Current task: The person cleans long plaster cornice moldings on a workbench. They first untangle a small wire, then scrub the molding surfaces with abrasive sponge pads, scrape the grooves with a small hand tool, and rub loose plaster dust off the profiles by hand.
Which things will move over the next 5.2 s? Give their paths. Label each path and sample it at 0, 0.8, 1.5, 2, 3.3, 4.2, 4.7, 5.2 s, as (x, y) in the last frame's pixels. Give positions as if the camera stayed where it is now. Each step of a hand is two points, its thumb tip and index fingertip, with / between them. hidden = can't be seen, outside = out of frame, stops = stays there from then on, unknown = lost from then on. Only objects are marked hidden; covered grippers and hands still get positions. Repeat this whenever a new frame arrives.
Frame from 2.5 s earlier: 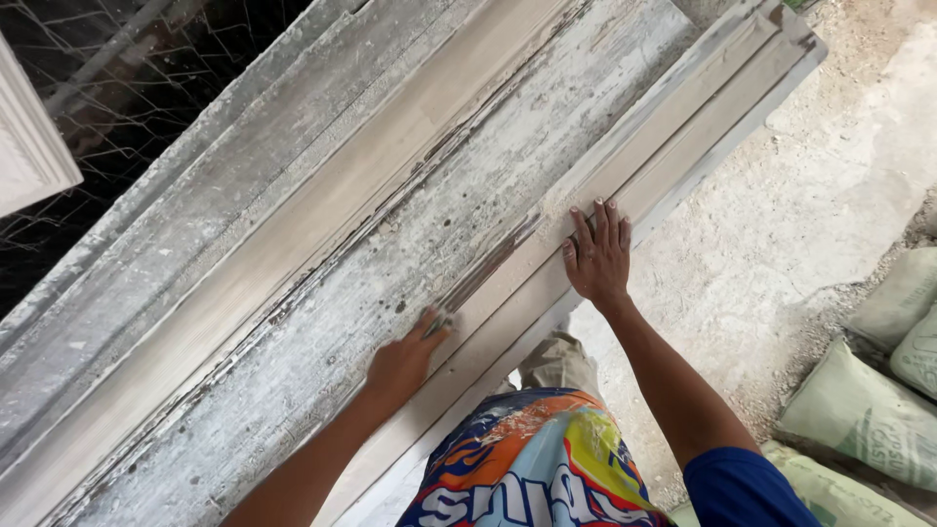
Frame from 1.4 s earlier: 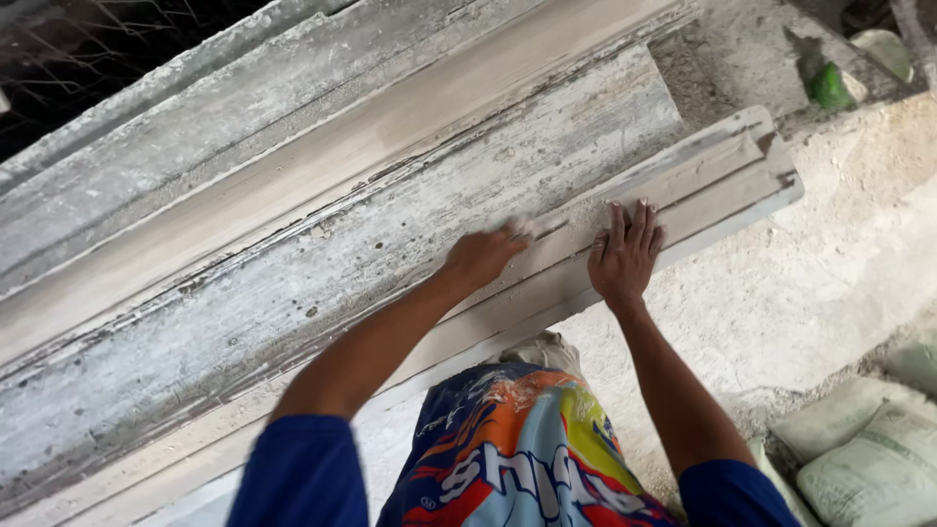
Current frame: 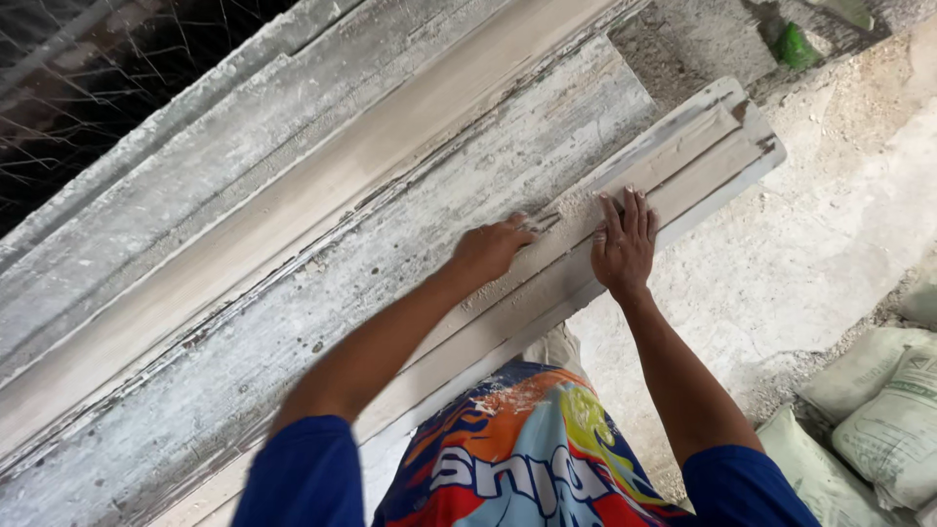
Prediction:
small metal scraper with purple handle: (536, 222) (489, 262) (516, 232) (619, 154) (625, 150) (601, 182) (609, 170) (660, 128)
left hand: (502, 254)/(527, 246) (477, 284)/(505, 269) (501, 259)/(528, 242) (590, 185)/(617, 178) (593, 179)/(622, 173) (593, 200)/(621, 185) (601, 190)/(627, 175) (630, 156)/(652, 153)
right hand: (603, 228)/(604, 194) (597, 227)/(602, 195) (671, 175)/(683, 144) (705, 146)/(723, 110) (718, 137)/(739, 112) (734, 121)/(721, 139) (728, 123)/(713, 142) (724, 118)/(714, 140)

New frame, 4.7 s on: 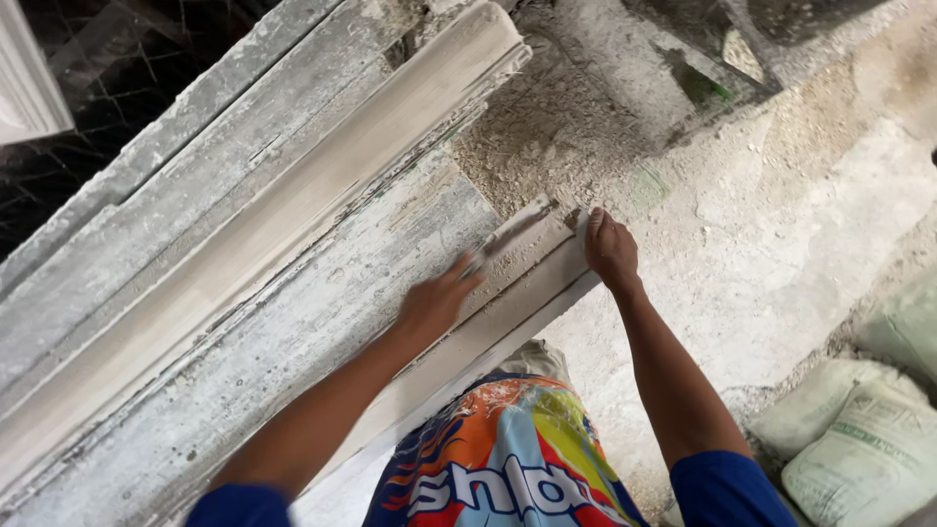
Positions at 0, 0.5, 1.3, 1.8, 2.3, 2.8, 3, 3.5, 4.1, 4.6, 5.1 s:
small metal scraper with purple handle: (473, 263) (521, 219) (513, 235) (527, 250) (562, 248) (538, 216) (583, 277) (584, 278) (570, 236) (525, 299) (532, 307)
left hand: (465, 284)/(491, 266) (492, 249)/(517, 242) (514, 253)/(523, 245) (539, 288)/(544, 251) (595, 289)/(580, 253) (569, 239)/(557, 214) (610, 282)/(586, 252) (601, 286)/(590, 249) (583, 255)/(571, 219) (543, 295)/(517, 268) (562, 332)/(539, 305)
right hand: (595, 206)/(592, 218) (588, 203)/(588, 219) (586, 192)/(586, 217) (554, 216)/(563, 235) (552, 218)/(545, 242) (555, 192)/(542, 243) (562, 187)/(548, 242) (562, 185)/(549, 236) (572, 184)/(542, 236) (539, 185)/(531, 216) (512, 181)/(510, 198)

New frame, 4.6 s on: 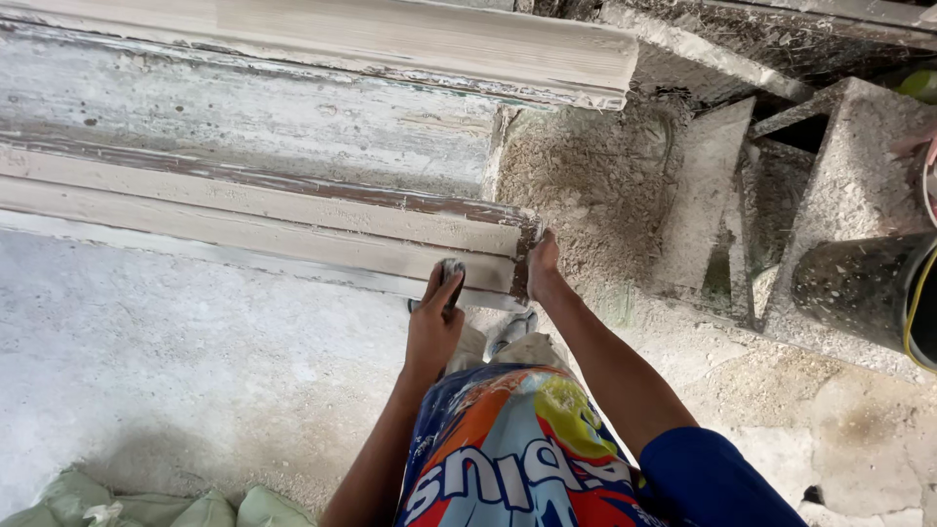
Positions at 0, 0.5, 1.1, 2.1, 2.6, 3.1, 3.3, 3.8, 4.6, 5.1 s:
small metal scraper with purple handle: (452, 281) (452, 292) (280, 317) outside outside outside outside outside outside outside
left hand: (468, 292)/(471, 254) (453, 330)/(458, 295) (290, 322)/(258, 302) outside outside outside outside outside outside outside
right hand: (551, 219)/(525, 236) (538, 197)/(524, 209) (447, 169)/(452, 175) (10, 305)/(24, 307) outside outside outside outside outside outside

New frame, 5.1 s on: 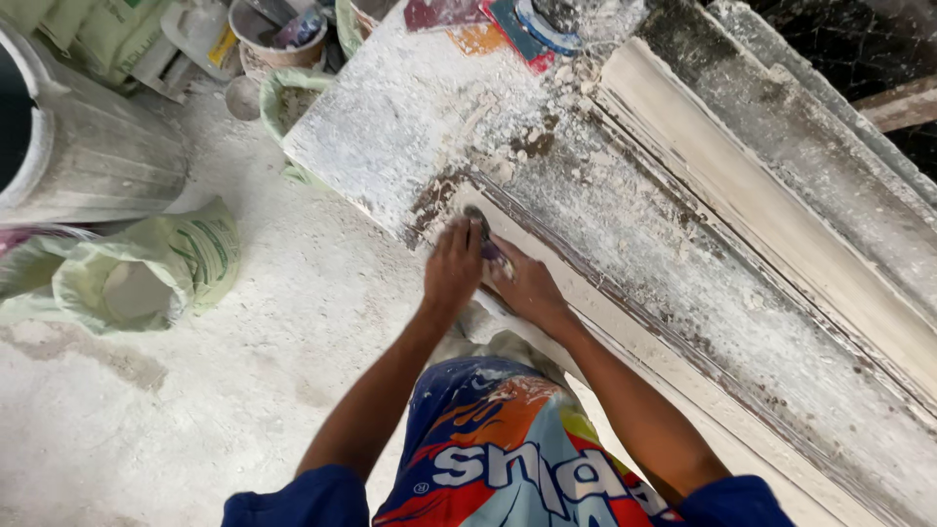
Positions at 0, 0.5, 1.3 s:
small metal scraper with purple handle: (480, 233) (474, 239) (514, 288)
left hand: (478, 249)/(472, 219) (465, 262)/(471, 228) (514, 302)/(519, 264)
right hand: (493, 265)/(492, 230) (476, 273)/(487, 242) (496, 353)/(507, 320)

